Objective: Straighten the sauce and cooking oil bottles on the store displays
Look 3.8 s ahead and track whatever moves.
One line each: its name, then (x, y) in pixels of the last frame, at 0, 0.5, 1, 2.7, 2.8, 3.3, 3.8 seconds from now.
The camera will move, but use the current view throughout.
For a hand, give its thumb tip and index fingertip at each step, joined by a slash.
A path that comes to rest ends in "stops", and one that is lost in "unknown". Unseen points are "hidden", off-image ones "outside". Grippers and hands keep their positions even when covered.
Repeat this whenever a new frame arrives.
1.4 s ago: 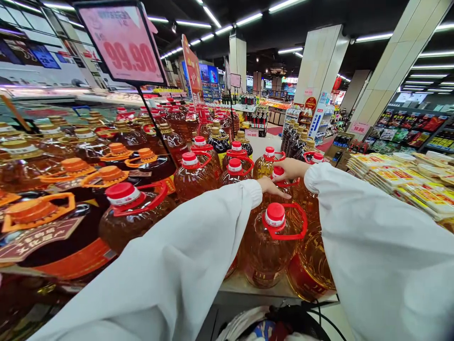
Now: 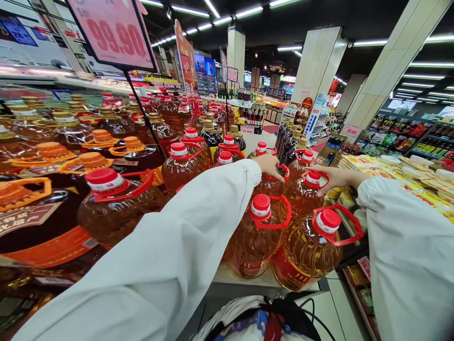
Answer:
large oil jug with red cap and handle: (268, 187) (211, 177) stops
large oil jug with red cap and handle: (225, 160) (225, 160) (225, 160) (196, 179) (195, 180) (204, 179) (205, 181)
left hand: (284, 183)/(278, 169) (252, 151)/(247, 142) (200, 156)/(200, 149) (190, 156)/(186, 150) (181, 157)/(181, 154) (134, 152)/(150, 152) (147, 160)/(162, 158)
right hand: (317, 195)/(306, 168) (306, 190)/(312, 185) (270, 146)/(274, 126) (195, 152)/(211, 140) (175, 156)/(181, 135) (165, 153)/(176, 148) (163, 148)/(179, 148)

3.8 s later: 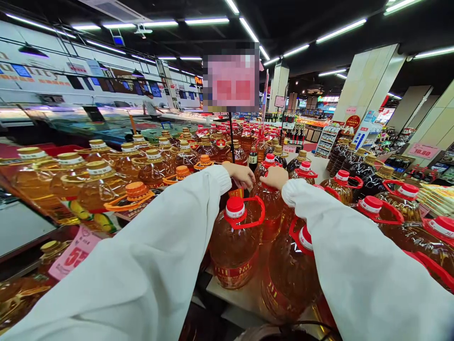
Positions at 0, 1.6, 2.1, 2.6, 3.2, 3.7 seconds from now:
left hand: (252, 188)/(256, 185) (280, 193)/(275, 182) (234, 172)/(231, 170) (246, 179)/(243, 176) (394, 214)/(380, 205) (375, 213)/(376, 210)
right hand: (261, 177)/(269, 176) (315, 211)/(316, 195) (273, 193)/(268, 166) (294, 178)/(285, 143) outside unknown

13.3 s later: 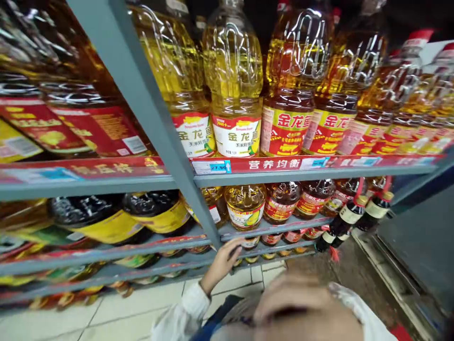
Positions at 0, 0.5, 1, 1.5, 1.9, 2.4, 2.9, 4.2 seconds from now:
dark amber oil bottle with red label: (281, 202) (282, 200) (281, 199) (281, 201) (280, 203) (282, 205) (295, 202) (301, 202)
dark amber oil bottle with red label: (313, 198) (313, 198) (313, 198) (313, 198) (313, 198) (313, 198) (334, 197) (342, 201)
left hand: (241, 248)/(246, 244) (251, 187)/(237, 177) (254, 181)/(242, 173) (253, 180)/(240, 174) (254, 180)/(239, 177) (253, 181)/(235, 178) (285, 187)/(259, 183) unknown

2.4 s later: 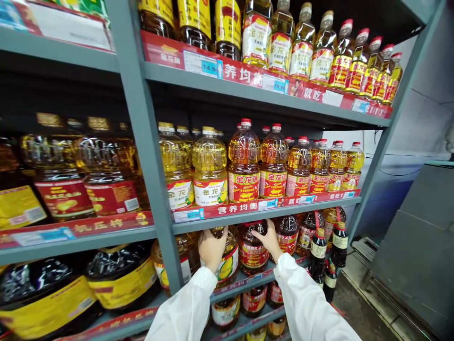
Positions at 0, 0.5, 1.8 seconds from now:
dark amber oil bottle with red label: (253, 247) (263, 241) (266, 238)
dark amber oil bottle with red label: (286, 236) (292, 230) (299, 231)
left hand: (225, 225)/(209, 225) (252, 227)/(229, 226) unknown
right hand: (253, 231)/(262, 217) (280, 237)/(285, 221) (299, 232)/(296, 216)

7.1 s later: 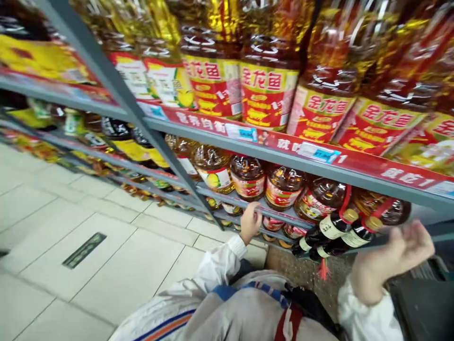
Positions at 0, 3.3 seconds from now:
left hand: (258, 212)/(261, 206) (177, 169)/(175, 157)

